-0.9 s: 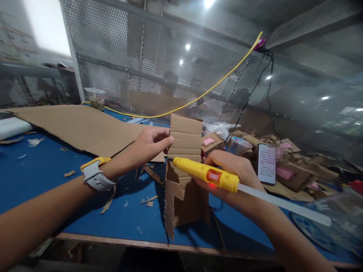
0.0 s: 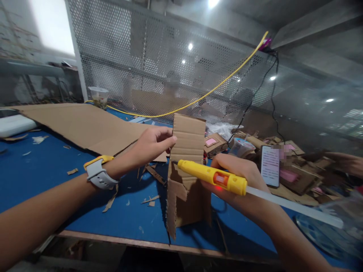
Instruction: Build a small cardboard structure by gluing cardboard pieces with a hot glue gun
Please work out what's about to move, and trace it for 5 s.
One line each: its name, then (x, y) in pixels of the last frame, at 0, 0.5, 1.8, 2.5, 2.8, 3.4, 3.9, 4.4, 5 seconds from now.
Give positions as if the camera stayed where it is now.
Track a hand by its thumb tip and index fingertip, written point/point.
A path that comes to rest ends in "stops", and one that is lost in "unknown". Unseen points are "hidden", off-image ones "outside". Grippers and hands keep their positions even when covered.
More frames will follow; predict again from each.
creased cardboard piece with side walls: (187, 175) (187, 176) (187, 169) (188, 170) (188, 169) (182, 169) (165, 158) (176, 168) (181, 166)
yellow hot glue gun: (214, 177) (213, 180) (213, 190) (211, 180) (209, 179) (271, 144) (217, 165) (227, 169) (230, 172)
left hand: (179, 140)/(176, 146) (179, 139)/(175, 146) (179, 139)/(176, 145) (179, 140)/(174, 147) (179, 140)/(174, 147) (171, 137)/(167, 142) (156, 130)/(153, 136) (170, 142)/(162, 144) (176, 147)/(167, 143)
right hand: (202, 175)/(218, 181) (200, 176)/(217, 183) (207, 183)/(222, 192) (202, 184)/(219, 183) (203, 184)/(219, 181) (241, 150)/(243, 148) (208, 175)/(207, 169) (213, 169)/(217, 172) (226, 169)/(239, 181)

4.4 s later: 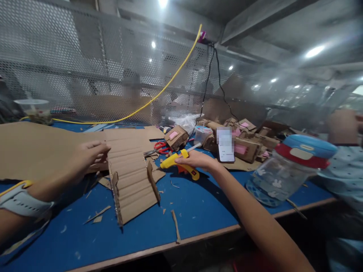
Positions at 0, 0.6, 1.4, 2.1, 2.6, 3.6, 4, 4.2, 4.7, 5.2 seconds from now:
creased cardboard piece with side walls: (129, 172) (134, 169) (132, 165) (134, 164) (138, 167) (144, 181) (145, 181) (141, 171) (144, 174) (145, 177)
left hand: (115, 148)/(109, 151) (121, 152)/(114, 149) (121, 143)/(113, 143) (117, 144)/(108, 141) (122, 149)/(119, 150) (119, 181)/(137, 176) (117, 184)/(138, 180) (123, 167)/(124, 171) (125, 154)/(119, 154) (128, 157)/(121, 156)
right hand: (170, 163)/(177, 165) (181, 160)/(195, 168) (162, 175)/(162, 163) (152, 185)/(157, 179) (152, 184)/(159, 181) (152, 181)/(153, 181) (151, 179)/(156, 181) (150, 177)/(159, 182) (157, 179)/(154, 160) (160, 174)/(159, 163)

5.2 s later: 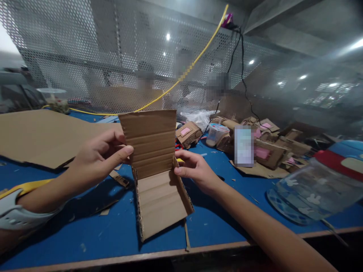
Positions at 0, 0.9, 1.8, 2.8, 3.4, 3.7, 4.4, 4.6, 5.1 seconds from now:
creased cardboard piece with side walls: (154, 174) (159, 163) (158, 164) (159, 164) (158, 168) (158, 171) (158, 177) (160, 180) (161, 183)
left hand: (137, 151)/(130, 150) (153, 161)/(151, 154) (150, 161)/(149, 152) (155, 160)/(147, 158) (150, 163)/(148, 161) (153, 164)/(148, 161) (150, 168)/(148, 166) (150, 172)/(146, 170) (150, 175)/(151, 172)
right hand: (171, 172)/(170, 160) (170, 163)/(173, 154) (171, 163)/(174, 155) (173, 159)/(173, 155) (172, 162)/(175, 160) (172, 162)/(175, 159) (171, 174)/(178, 168) (172, 181)/(180, 176) (175, 181)/(179, 176)

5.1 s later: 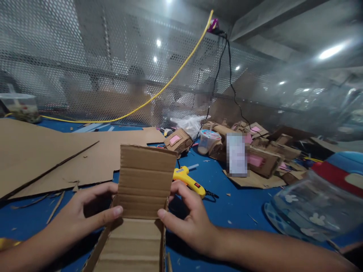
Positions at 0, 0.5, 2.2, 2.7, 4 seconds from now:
left hand: (126, 206)/(130, 197) (127, 203)/(130, 201) (122, 216)/(122, 207) (121, 214)/(121, 204) (119, 216)/(123, 205)

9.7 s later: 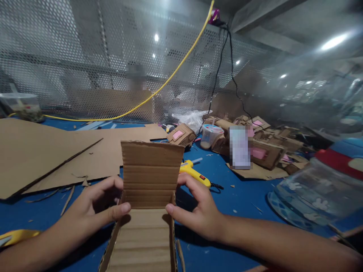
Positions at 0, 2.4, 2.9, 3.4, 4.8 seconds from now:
creased cardboard piece with side walls: (147, 208) hidden (141, 199) (145, 207) (143, 203)
right hand: (164, 206)/(171, 192) (173, 201)/(173, 189) (180, 181)/(180, 181) (166, 208)/(168, 197) (162, 211)/(170, 201)

